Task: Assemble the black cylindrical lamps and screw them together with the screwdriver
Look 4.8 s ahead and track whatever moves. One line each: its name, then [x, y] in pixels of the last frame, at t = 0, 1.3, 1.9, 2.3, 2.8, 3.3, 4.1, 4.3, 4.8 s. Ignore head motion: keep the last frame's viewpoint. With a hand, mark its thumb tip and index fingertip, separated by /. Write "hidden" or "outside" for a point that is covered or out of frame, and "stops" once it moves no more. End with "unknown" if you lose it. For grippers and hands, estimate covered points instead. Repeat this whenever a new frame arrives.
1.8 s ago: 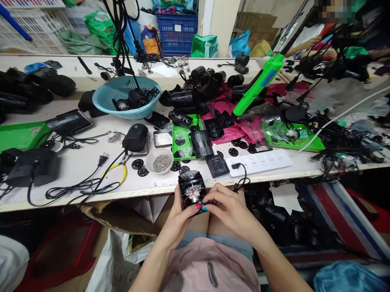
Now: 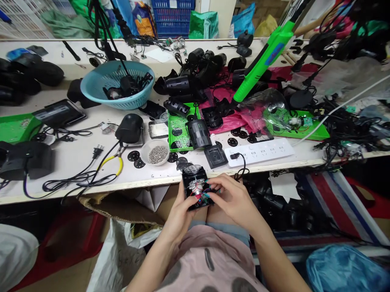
black lamp body with wiring and power cord: [196, 186] [187, 181] [193, 182] [189, 181] [185, 181] [187, 182] [186, 186] [184, 183] [182, 184]
left hand: [199, 194]/[189, 173] [193, 190]/[179, 172] [200, 195]/[181, 174] unknown
right hand: [210, 192]/[206, 185] [213, 213]/[210, 200] [212, 191]/[209, 190] [213, 194]/[206, 190] [208, 200]/[201, 196] [205, 207]/[204, 195] [193, 186]/[202, 185] [191, 189]/[200, 185] [194, 187]/[196, 187]

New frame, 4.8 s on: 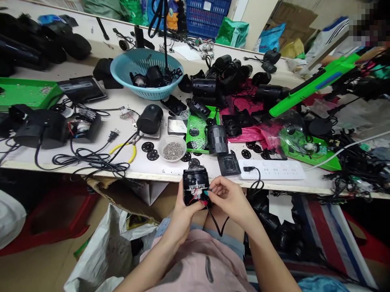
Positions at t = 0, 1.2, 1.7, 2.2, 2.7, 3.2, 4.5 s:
left hand: [206, 201]/[192, 176] [206, 194]/[194, 179] [206, 195]/[191, 177] [209, 197]/[205, 190] [210, 200]/[201, 187] [210, 201]/[198, 188] [188, 182]/[195, 181]
right hand: [208, 191]/[210, 191] [223, 217]/[217, 210] [213, 215]/[205, 210] [213, 219]/[209, 218] [222, 215]/[220, 210] [213, 217]/[208, 200] [222, 198]/[210, 190]

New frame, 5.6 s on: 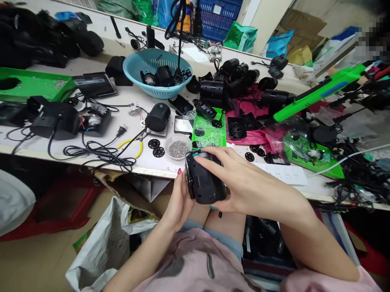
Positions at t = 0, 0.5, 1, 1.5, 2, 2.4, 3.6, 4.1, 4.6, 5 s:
black lamp body with wiring and power cord: [194, 178] [193, 181] [194, 181] [194, 186] [192, 187] [191, 186] [193, 187] [201, 186] [204, 183] [205, 185]
black curved lamp cover: [207, 178] [205, 180] [205, 181] [204, 184] [202, 185] [199, 185] [201, 186] [209, 185] [211, 183] [212, 186]
left hand: [182, 170]/[194, 162] [183, 171]/[196, 163] [191, 175]/[192, 163] [209, 185]/[200, 166] [206, 185]/[197, 167] [212, 190]/[196, 167] [215, 193]/[198, 170] [225, 204]/[201, 173] [228, 200]/[206, 172] [232, 201]/[207, 170]
right hand: [216, 197]/[194, 162] [214, 200]/[192, 164] [219, 200]/[195, 163] [224, 198]/[197, 166] [224, 199]/[194, 169] [224, 201]/[193, 176] [224, 206]/[197, 179] [196, 185]/[212, 156] [200, 182]/[216, 156] [203, 182]/[218, 155]

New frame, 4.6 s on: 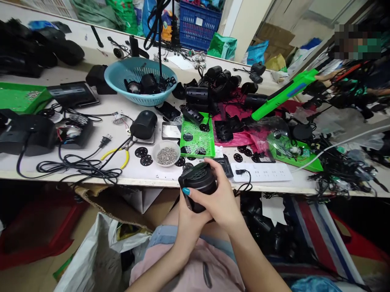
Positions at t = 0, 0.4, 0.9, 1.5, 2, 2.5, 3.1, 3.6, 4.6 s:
black lamp body with wiring and power cord: [194, 189] [195, 191] [192, 196] [195, 194] [197, 195] [196, 194] [198, 193] stops
black curved lamp cover: [200, 188] [202, 191] [199, 196] [204, 195] [206, 195] [206, 194] [207, 194] [207, 194] [210, 193]
left hand: [218, 204]/[196, 177] [221, 205]/[196, 175] [218, 208]/[192, 179] [214, 201]/[201, 179] [216, 200]/[201, 175] [215, 200]/[202, 176] [214, 198]/[205, 176] stops
right hand: [188, 189]/[204, 160] [192, 188]/[206, 159] [187, 194]/[201, 161] [202, 191]/[210, 158] [213, 217]/[202, 173] [213, 216]/[202, 173] [213, 215]/[202, 172] [212, 217]/[204, 172] [216, 216]/[208, 171]

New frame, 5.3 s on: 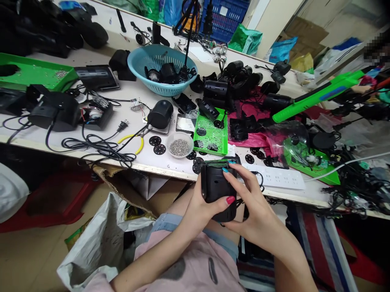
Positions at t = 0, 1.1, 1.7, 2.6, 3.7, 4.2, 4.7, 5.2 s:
left hand: [232, 196]/[219, 171] [234, 196]/[221, 170] [236, 202]/[219, 173] [233, 205]/[222, 176] [227, 188]/[217, 169] [230, 190]/[215, 168] stops
right hand: [225, 212]/[225, 174] [226, 213]/[225, 174] [217, 183]/[228, 159] [218, 192]/[225, 160] [218, 220]/[226, 165] [220, 210]/[225, 165] [225, 212]/[228, 167] [224, 211]/[226, 167]

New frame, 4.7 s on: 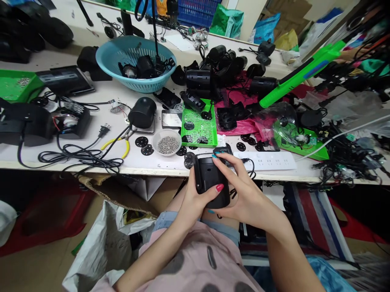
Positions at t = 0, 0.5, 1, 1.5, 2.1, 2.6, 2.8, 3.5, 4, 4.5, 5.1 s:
black lamp body with wiring and power cord: [204, 181] [203, 181] [203, 182] [204, 184] [204, 184] [196, 172] [194, 168] [201, 170] [204, 184] [207, 184] [198, 172]
black curved lamp cover: [213, 182] [213, 182] [212, 183] [213, 186] [213, 185] [200, 171] [197, 167] [204, 171] [207, 188] [209, 187] [195, 176]
left hand: [221, 184]/[208, 161] [220, 184]/[206, 162] [220, 182]/[206, 161] [224, 189]/[210, 164] [223, 188]/[209, 164] [202, 169]/[202, 165] [196, 164]/[200, 163] [206, 170]/[203, 166] [198, 188]/[198, 173] [203, 178]/[202, 170] [193, 169]/[193, 162]
right hand: [217, 204]/[213, 160] [216, 203]/[212, 160] [215, 204]/[211, 162] [216, 204]/[216, 166] [216, 205]/[213, 166] [214, 193]/[225, 160] [219, 192]/[220, 188] [224, 196]/[220, 200] [212, 199]/[211, 186] [211, 199]/[210, 189] [219, 197]/[217, 201]

